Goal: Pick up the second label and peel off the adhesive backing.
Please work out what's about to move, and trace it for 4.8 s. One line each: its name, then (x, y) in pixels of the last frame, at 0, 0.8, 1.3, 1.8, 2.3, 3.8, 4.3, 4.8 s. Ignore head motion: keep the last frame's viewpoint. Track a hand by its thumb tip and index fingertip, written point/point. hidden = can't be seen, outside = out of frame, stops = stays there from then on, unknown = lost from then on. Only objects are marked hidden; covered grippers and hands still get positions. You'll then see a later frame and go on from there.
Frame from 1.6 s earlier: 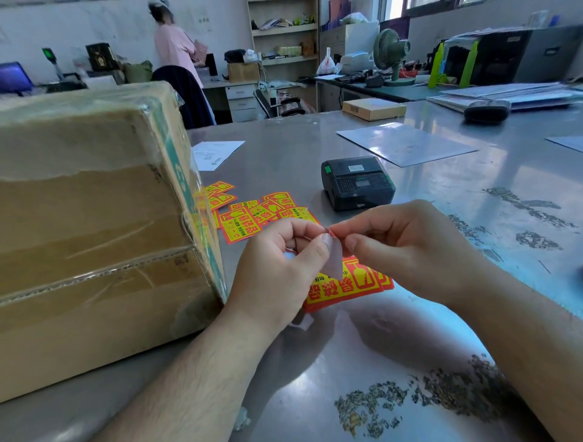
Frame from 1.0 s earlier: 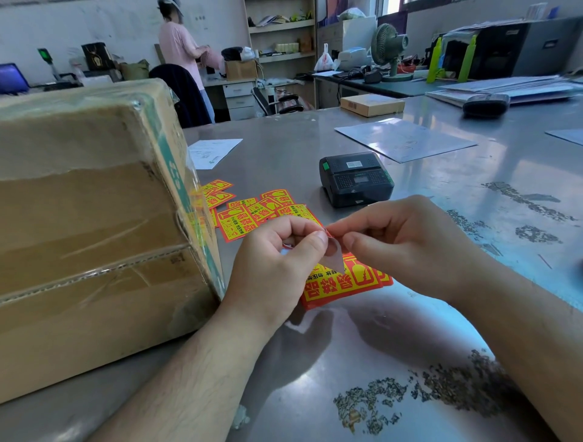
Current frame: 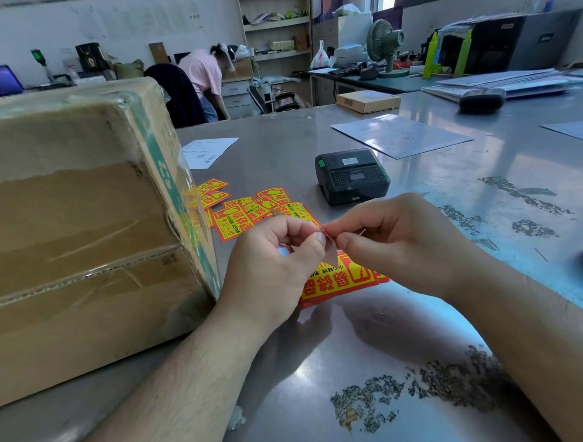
red and yellow fragile label: (328, 247) (330, 249) (330, 249) (330, 250) (331, 248) (326, 243) (332, 247) (337, 214)
left hand: (321, 234)/(322, 240) (322, 232)/(327, 235) (323, 231)/(330, 237) (323, 230)/(328, 235) (324, 229)/(328, 234) (330, 228)/(328, 239) (331, 235)/(332, 241) (307, 226)/(312, 237)
right hand: (342, 241)/(316, 236) (344, 237)/(320, 232) (346, 238)/(318, 232) (347, 239)/(317, 233) (347, 239)/(318, 235) (339, 238)/(320, 229) (332, 235)/(331, 243) (367, 206)/(355, 220)

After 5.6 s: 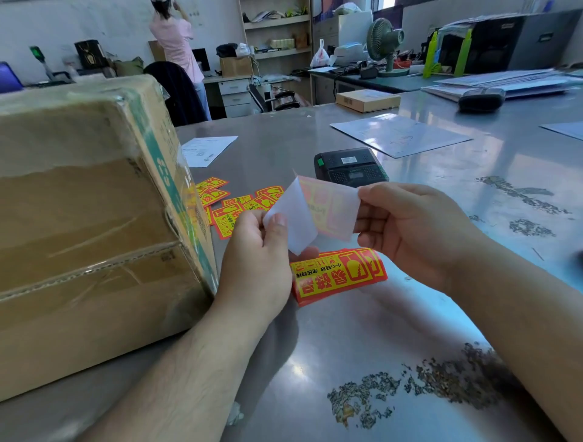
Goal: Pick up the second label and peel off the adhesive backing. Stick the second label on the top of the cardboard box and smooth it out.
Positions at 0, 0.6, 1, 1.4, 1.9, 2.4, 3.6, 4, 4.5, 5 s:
red and yellow fragile label: (328, 208) (320, 209) (333, 211) (317, 220) (319, 220) (322, 223) (316, 208) (320, 200) (286, 72) hidden
white backing paper: (291, 217) (247, 219) (249, 227) hidden hidden hidden (268, 242) hidden hidden hidden
left hand: (277, 209)/(285, 215) (248, 211)/(255, 214) (250, 238)/(275, 205) (260, 190)/(290, 196) (265, 195)/(270, 171) (306, 205)/(308, 254) (263, 184)/(310, 212) (267, 178)/(306, 223) (153, 158)/(248, 209) unknown
right hand: (357, 195)/(346, 205) (361, 197)/(343, 204) (364, 195)/(350, 201) (354, 202)/(338, 213) (354, 201)/(339, 213) (353, 204)/(338, 216) (349, 193)/(344, 208) (353, 183)/(350, 202) (356, 44)/(331, 71) unknown

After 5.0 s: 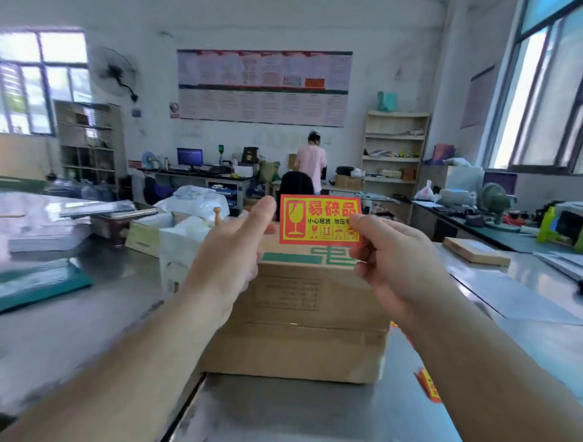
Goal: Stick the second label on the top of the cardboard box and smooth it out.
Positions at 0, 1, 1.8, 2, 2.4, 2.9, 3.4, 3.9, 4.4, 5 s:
red and yellow fragile label: (320, 220) (260, 215) (253, 226) (253, 228) stops
left hand: (265, 195)/(281, 230) (239, 204)/(230, 217) (237, 211)/(227, 223) (236, 216)/(226, 224) (237, 218)/(223, 226) (237, 223)/(225, 228) (239, 227)/(227, 229) (241, 227)/(226, 229) (239, 225)/(223, 228) (237, 226)/(224, 224)
right hand: (349, 220)/(339, 232) (273, 208)/(276, 219) (267, 223)/(277, 226) (269, 225)/(276, 229) (267, 229)/(278, 231) (262, 230)/(276, 237) (262, 232)/(275, 236) (260, 231)/(274, 234) (260, 230)/(275, 235) (265, 228)/(269, 231)

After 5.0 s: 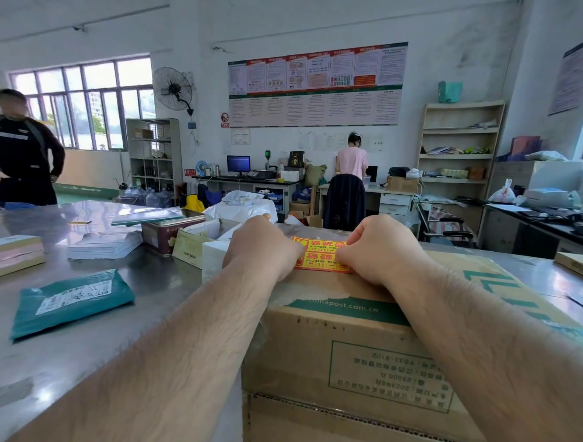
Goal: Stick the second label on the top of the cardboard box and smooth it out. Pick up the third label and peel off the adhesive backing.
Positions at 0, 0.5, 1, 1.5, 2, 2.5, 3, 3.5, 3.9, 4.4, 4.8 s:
red and yellow fragile label: (321, 248) (305, 244) (305, 244) (305, 244) (305, 244) hidden hidden hidden hidden hidden hidden
left hand: (297, 243)/(279, 239) (267, 191)/(272, 213) (455, 222)/(449, 267) outside outside outside outside outside outside outside outside
right hand: (338, 247)/(343, 251) (354, 221)/(368, 230) (526, 241)/(523, 269) outside outside outside outside outside outside outside outside

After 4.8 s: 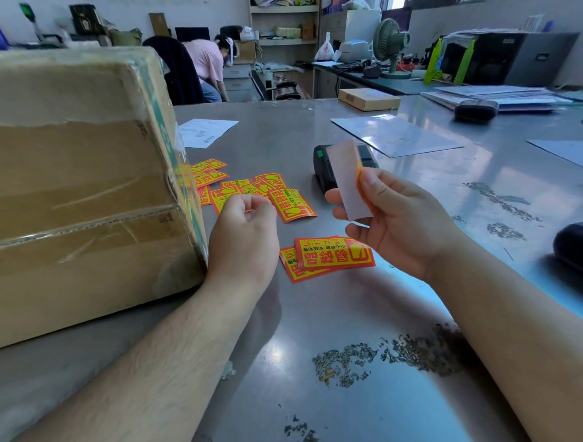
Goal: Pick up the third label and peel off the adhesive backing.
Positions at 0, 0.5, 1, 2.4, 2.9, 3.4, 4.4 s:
red and yellow fragile label: (352, 180) (346, 192) (345, 199) (323, 206) (334, 198) (341, 192) (345, 192)
left hand: (265, 198)/(272, 203) (273, 205)/(276, 201) (278, 206)/(286, 202) (306, 205)/(291, 202) (283, 196)/(296, 202) (296, 191)/(314, 202) (320, 198)/(325, 204)
right hand: (363, 175)/(339, 178) (342, 204)/(337, 189) (337, 208)/(330, 186) (329, 203)/(331, 199) (343, 192)/(342, 192) (346, 190)/(345, 189) (345, 192)/(340, 190)

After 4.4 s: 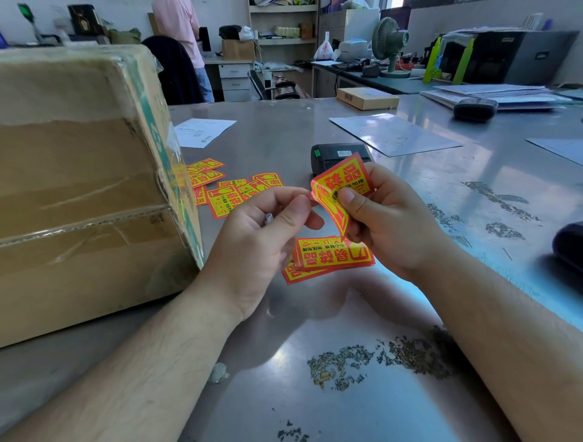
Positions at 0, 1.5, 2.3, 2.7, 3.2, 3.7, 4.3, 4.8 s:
red and yellow fragile label: (342, 191) (332, 193) (311, 221) (315, 216) (306, 225) (309, 223) (313, 218) (311, 213)
left hand: (315, 198)/(320, 203) (307, 207)/(318, 209) (303, 203)/(309, 208) (302, 205)/(311, 206) (304, 204)/(306, 214) (306, 208)/(307, 221) (317, 205)/(310, 218) (303, 212)/(305, 216)
right hand: (341, 192)/(335, 190) (332, 201)/(324, 192) (336, 197)/(307, 205) (339, 195)/(311, 200) (328, 210)/(301, 213) (334, 205)/(307, 211) (334, 192)/(307, 213) (333, 183)/(305, 212)

